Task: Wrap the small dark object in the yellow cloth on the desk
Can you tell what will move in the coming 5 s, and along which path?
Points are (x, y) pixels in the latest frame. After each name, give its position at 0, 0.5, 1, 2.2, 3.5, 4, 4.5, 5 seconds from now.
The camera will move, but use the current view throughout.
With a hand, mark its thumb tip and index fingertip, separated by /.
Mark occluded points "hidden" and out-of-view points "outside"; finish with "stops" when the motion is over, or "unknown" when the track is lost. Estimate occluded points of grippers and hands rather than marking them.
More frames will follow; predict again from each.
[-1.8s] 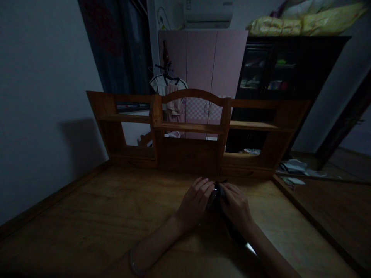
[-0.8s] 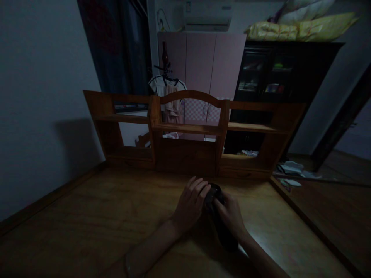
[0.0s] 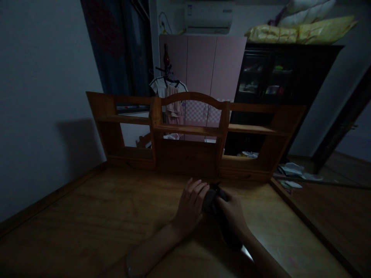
yellow and gray cloth: (223, 218) (222, 220) (221, 208) (220, 212) (219, 220) (221, 210) (221, 204) (221, 219)
left hand: (200, 201)/(209, 186) (202, 199)/(210, 185) (207, 201)/(212, 186) (205, 200)/(213, 189) (201, 200)/(209, 188) (204, 200)/(213, 190) (209, 204)/(217, 194) (204, 202)/(214, 193)
right hand: (215, 196)/(211, 193) (213, 197)/(211, 201) (219, 197)/(214, 190) (217, 201)/(213, 196) (213, 199)/(212, 203) (219, 198)/(213, 195) (222, 198)/(214, 191) (214, 198)/(214, 203)

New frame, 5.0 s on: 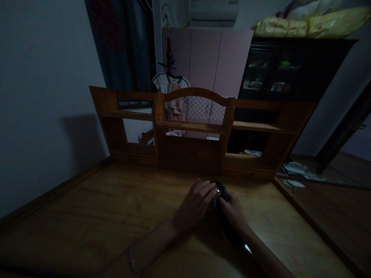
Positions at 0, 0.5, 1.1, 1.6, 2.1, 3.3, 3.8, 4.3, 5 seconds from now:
yellow and gray cloth: (224, 216) (225, 218) (225, 206) (224, 201) (225, 217) (224, 200) (224, 201) (221, 206) (218, 202)
left hand: (206, 199)/(217, 191) (208, 199)/(218, 191) (209, 199)/(219, 190) (210, 199)/(219, 190) (208, 200)/(217, 192) (210, 200)/(220, 191) (209, 200)/(218, 188) (208, 199)/(214, 183) (216, 204)/(211, 182)
right hand: (216, 195)/(216, 200) (218, 198)/(219, 203) (223, 197)/(218, 192) (227, 197)/(220, 188) (218, 197)/(217, 201) (227, 198)/(218, 188) (225, 196)/(219, 185) (219, 195)/(216, 182) (219, 193)/(217, 179)

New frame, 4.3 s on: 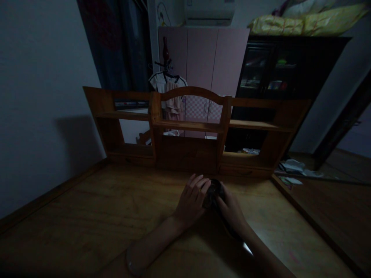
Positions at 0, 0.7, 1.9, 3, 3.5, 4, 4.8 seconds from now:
yellow and gray cloth: (219, 205) (216, 201) (212, 194) (216, 198) (217, 195) (214, 191) (215, 194)
left hand: (206, 198)/(211, 183) (214, 204)/(209, 181) (212, 201)/(204, 179) (217, 206)/(213, 182) (216, 205)/(213, 184) (213, 203)/(212, 184) (217, 210)/(212, 183)

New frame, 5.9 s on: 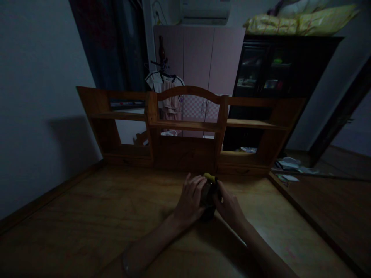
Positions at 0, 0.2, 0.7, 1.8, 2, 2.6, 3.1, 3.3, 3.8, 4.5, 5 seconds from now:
yellow and gray cloth: (212, 198) (213, 197) (214, 197) (214, 201) (216, 205) (216, 206) (215, 206) (214, 206) (214, 206) stops
left hand: (212, 203)/(207, 180) (214, 205)/(206, 180) (213, 204)/(205, 180) (217, 215)/(211, 186) (217, 216)/(211, 186) (216, 213)/(209, 186) (215, 207)/(205, 182) (213, 204)/(203, 181) (213, 205)/(204, 181) (213, 205)/(204, 181) (214, 208)/(205, 182)
right hand: (216, 193)/(214, 180) (217, 194)/(214, 179) (215, 192)/(213, 179) (215, 194)/(210, 183) (215, 194)/(210, 185) (214, 196)/(211, 183) (214, 190)/(217, 191) (214, 189)/(214, 191) (214, 190)/(210, 181) stops

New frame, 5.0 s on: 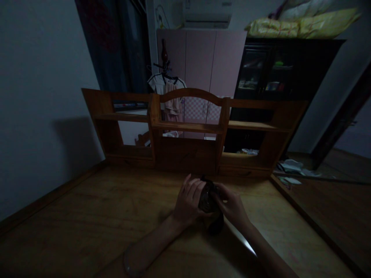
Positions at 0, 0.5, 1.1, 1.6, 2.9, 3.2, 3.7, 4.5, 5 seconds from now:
small dark glass object: (206, 198) (206, 198) (207, 198) (205, 199) (210, 205) stops
yellow and gray cloth: (215, 211) (215, 211) (214, 211) (210, 206) (211, 198) (212, 200) (212, 209) (209, 220) (207, 216)
left hand: (216, 210)/(207, 184) (217, 210)/(208, 184) (217, 210)/(208, 184) (211, 204)/(207, 183) (216, 215)/(211, 188) (216, 214)/(212, 187) (216, 212)/(212, 188) (215, 217)/(212, 191) (216, 217)/(212, 190)

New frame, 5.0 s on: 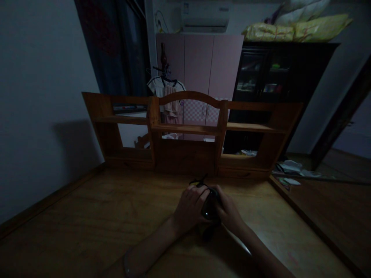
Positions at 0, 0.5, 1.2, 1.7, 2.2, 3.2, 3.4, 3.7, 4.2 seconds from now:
small dark glass object: (209, 206) (210, 205) (232, 186) (233, 185) (240, 184) (211, 201) stops
yellow and gray cloth: (207, 218) (204, 215) (217, 197) (215, 194) (215, 197) (202, 200) (202, 200) (202, 200) (203, 204)
left hand: (215, 218)/(211, 191) (216, 219)/(211, 189) (219, 220)/(210, 182) (197, 192)/(199, 180) (196, 190)/(199, 176) (212, 219)/(212, 185) (211, 220)/(213, 186) (211, 219)/(215, 188) (211, 216)/(215, 189)
right hand: (214, 201)/(209, 190) (215, 198)/(211, 189) (233, 184)/(232, 180) (228, 184)/(224, 179) (229, 183)/(225, 176) (216, 197)/(212, 190) (215, 198)/(210, 190) (215, 196)/(211, 191) (216, 197)/(213, 193)

